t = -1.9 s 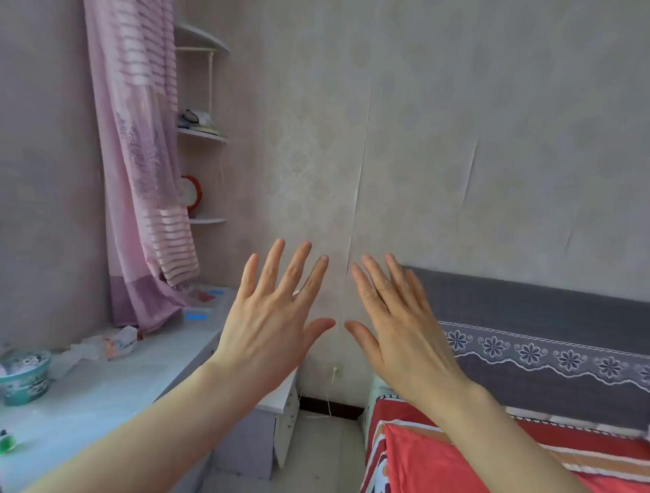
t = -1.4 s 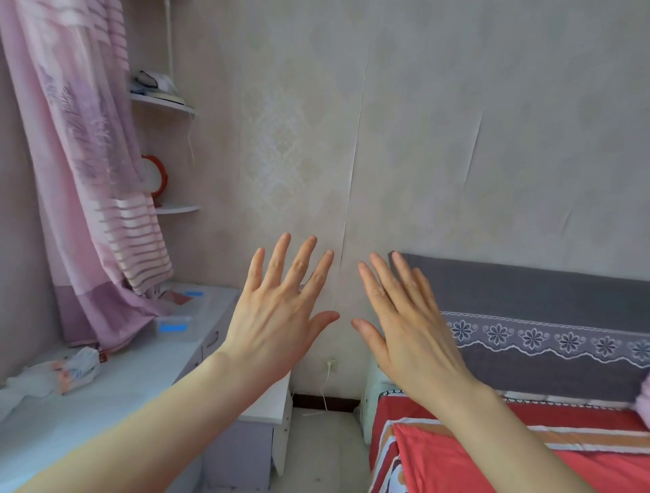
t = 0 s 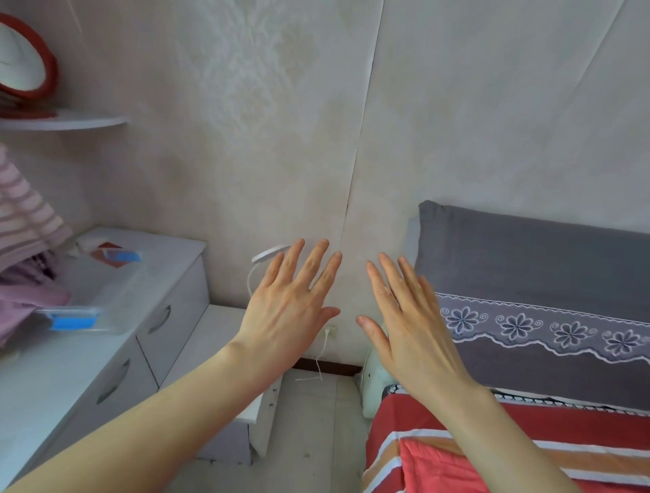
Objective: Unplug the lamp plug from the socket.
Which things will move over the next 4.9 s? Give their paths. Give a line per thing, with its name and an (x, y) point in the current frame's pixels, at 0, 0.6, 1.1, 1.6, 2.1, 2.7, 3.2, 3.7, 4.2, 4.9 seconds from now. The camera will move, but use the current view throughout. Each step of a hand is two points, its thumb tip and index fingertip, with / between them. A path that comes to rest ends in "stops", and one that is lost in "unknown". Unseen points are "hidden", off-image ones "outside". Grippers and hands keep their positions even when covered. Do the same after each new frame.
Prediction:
left hand: (336, 309)/(334, 252) (324, 258)/(327, 220) (331, 280)/(334, 250) (328, 307)/(326, 285) (321, 357)/(318, 337) (316, 354)/(318, 339) (316, 352)/(320, 342) (316, 353)/(321, 348) stops
right hand: (362, 314)/(373, 264) (341, 249)/(352, 219) (348, 256)/(354, 235) (347, 279)/(348, 268) (331, 329)/(332, 315) (331, 337)/(330, 339) (326, 337)/(327, 338) (326, 335)/(327, 338) (330, 334)/(328, 334) (325, 325)/(328, 330)

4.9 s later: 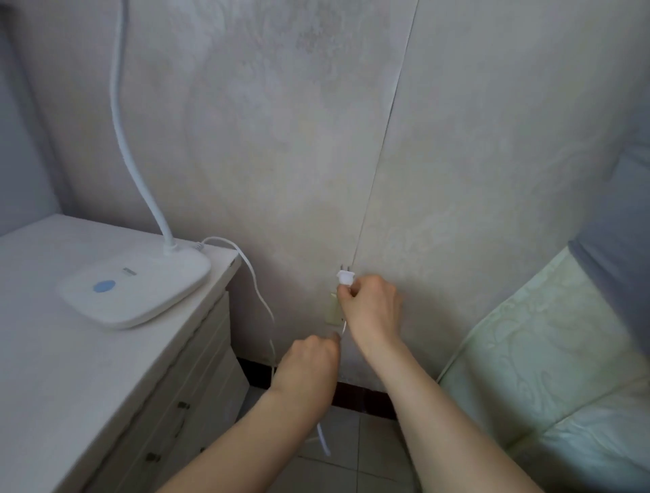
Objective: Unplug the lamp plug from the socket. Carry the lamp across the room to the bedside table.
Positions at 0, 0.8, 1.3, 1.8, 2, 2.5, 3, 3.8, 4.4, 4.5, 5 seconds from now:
white gooseneck desk lamp: (126, 152) (126, 152) (126, 152) (131, 99) (135, 93) (184, 36) outside hidden hidden hidden hidden
white lamp plug with cord: (346, 278) (176, 117) (152, 173) (157, 184) (161, 182) (201, 145) outside hidden hidden hidden hidden
left hand: (309, 357)/(327, 344) (143, 149)/(149, 146) (115, 151)/(117, 147) (128, 135)/(131, 133) (131, 132)/(143, 130) (173, 83)/(189, 79) outside unknown
right hand: (345, 281)/(353, 297) (163, 127)/(180, 139) (139, 189)/(145, 172) (156, 199)/(158, 198) (159, 202)/(161, 196) (201, 162)/(201, 154) outside unknown

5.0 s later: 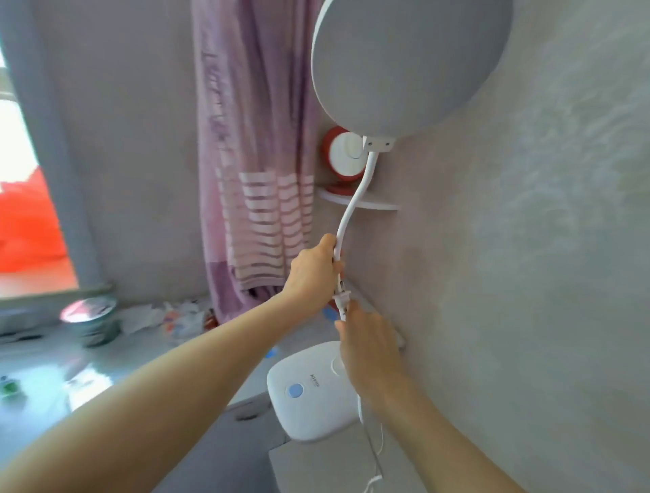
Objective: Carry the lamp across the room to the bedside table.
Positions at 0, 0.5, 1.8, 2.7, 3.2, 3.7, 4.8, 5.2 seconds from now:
white gooseneck desk lamp: (341, 232) (108, 226) hidden hidden hidden hidden hidden hidden
white lamp plug with cord: (343, 300) (144, 316) hidden hidden hidden hidden hidden hidden
left hand: (332, 261)/(336, 259) (125, 267)/(117, 265) unknown
right hand: (340, 315)/(345, 305) (141, 336)/(144, 320) unknown

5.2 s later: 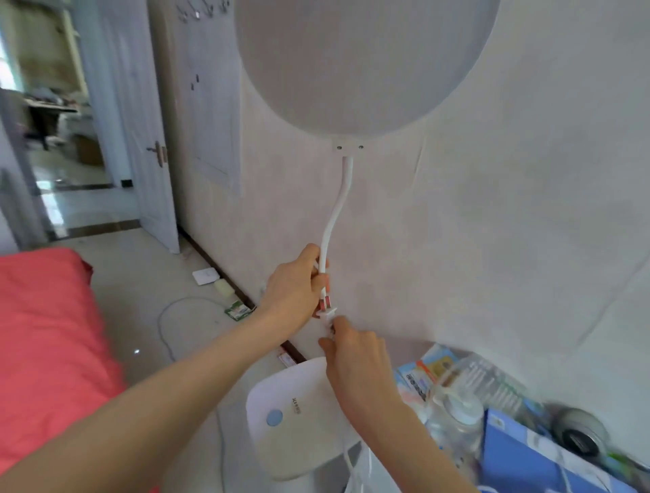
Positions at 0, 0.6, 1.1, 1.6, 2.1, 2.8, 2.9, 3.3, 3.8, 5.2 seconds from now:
white gooseneck desk lamp: (327, 236) (328, 216) (275, 195) (210, 158) (196, 142) (199, 131) (194, 131) (167, 121) (166, 123) (137, 104)
white lamp plug with cord: (328, 317) (337, 280) (286, 252) (221, 207) (209, 183) (211, 164) (206, 163) (177, 153) (174, 152) (146, 130)
left hand: (321, 274)/(325, 270) (327, 245)/(331, 240) (277, 221)/(277, 217) (212, 180)/(212, 176) (198, 161)/(197, 159) (201, 147)/(200, 145) (197, 147)/(195, 144) (170, 136)/(169, 134) (169, 136)/(168, 134) (140, 116)/(139, 115)
right hand: (324, 331)/(331, 329) (337, 288)/(339, 285) (285, 258)/(288, 255) (219, 211)/(224, 209) (207, 186)/(210, 185) (210, 168)/(213, 168) (205, 167)/(208, 167) (176, 156)/(179, 157) (173, 154)/(174, 153) (144, 133)/(146, 133)

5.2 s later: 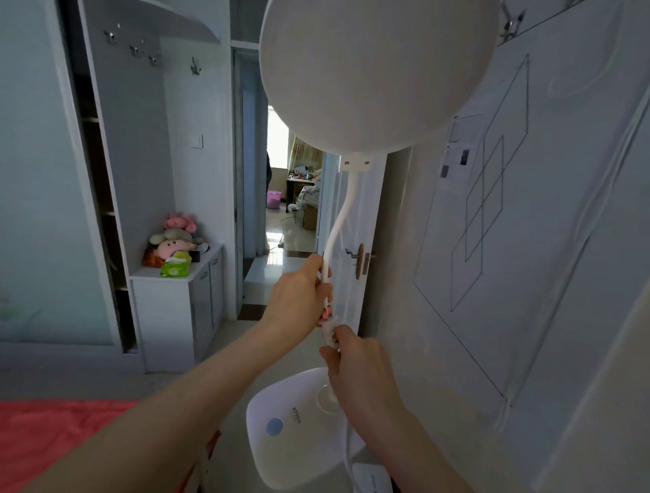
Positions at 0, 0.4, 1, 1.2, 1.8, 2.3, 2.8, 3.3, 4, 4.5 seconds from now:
white gooseneck desk lamp: (329, 246) (306, 232) (338, 208) (337, 205) (306, 197) (276, 186) (276, 183) (275, 181) (242, 173) (244, 172)
white lamp plug with cord: (330, 328) (305, 297) (342, 259) (342, 252) (309, 236) (278, 221) (279, 216) (281, 210) (247, 199) (249, 197)
left hand: (326, 279)/(325, 275) (303, 259)/(304, 254) (337, 230)/(335, 225) (337, 225)/(337, 221) (306, 213)/(305, 209) (276, 201)/(276, 198) (276, 197)/(276, 194) (275, 193)/(275, 192) (242, 185)/(241, 184) (243, 183)/(243, 182)
right hand: (322, 340)/(329, 333) (298, 304)/(304, 303) (336, 265)/(339, 261) (337, 258)/(340, 256) (304, 241)/(308, 240) (275, 225)/(278, 225) (277, 220)/(279, 220) (279, 212)/(280, 212) (246, 202)/(247, 202) (247, 200)/(248, 199)

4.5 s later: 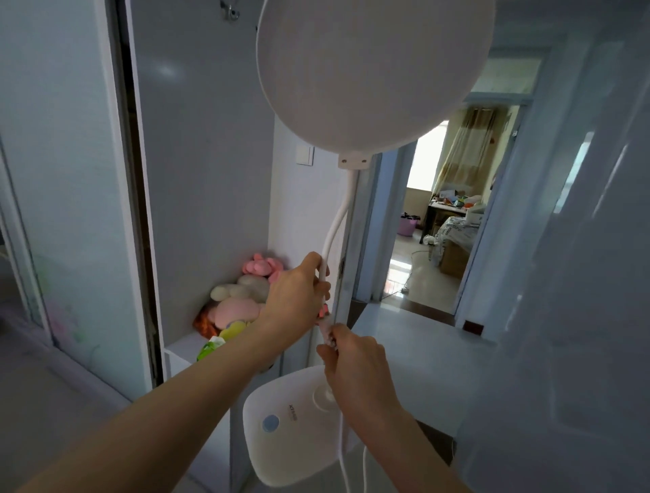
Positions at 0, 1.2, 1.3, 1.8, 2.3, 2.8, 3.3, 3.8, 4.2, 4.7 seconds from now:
white gooseneck desk lamp: (328, 246) (241, 230) (224, 225) (185, 210) (207, 207) (175, 214) (71, 197) (0, 183) outside outside
white lamp plug with cord: (326, 326) (262, 302) (246, 299) (206, 281) (229, 262) (204, 265) (103, 251) (32, 238) (9, 222) outside
left hand: (320, 277)/(320, 274) (241, 262)/(250, 256) (226, 258)/(231, 253) (188, 240)/(193, 235) (212, 232)/(216, 229) (184, 239)/(178, 234) (80, 223)/(79, 216) (9, 209)/(9, 206) outside outside
right hand: (317, 338)/(322, 329) (263, 308)/(262, 304) (246, 307)/(248, 302) (207, 292)/(208, 287) (231, 270)/(232, 268) (205, 271)/(201, 267) (104, 256)/(105, 256) (31, 244)/(31, 242) (8, 226)/(9, 224) outside

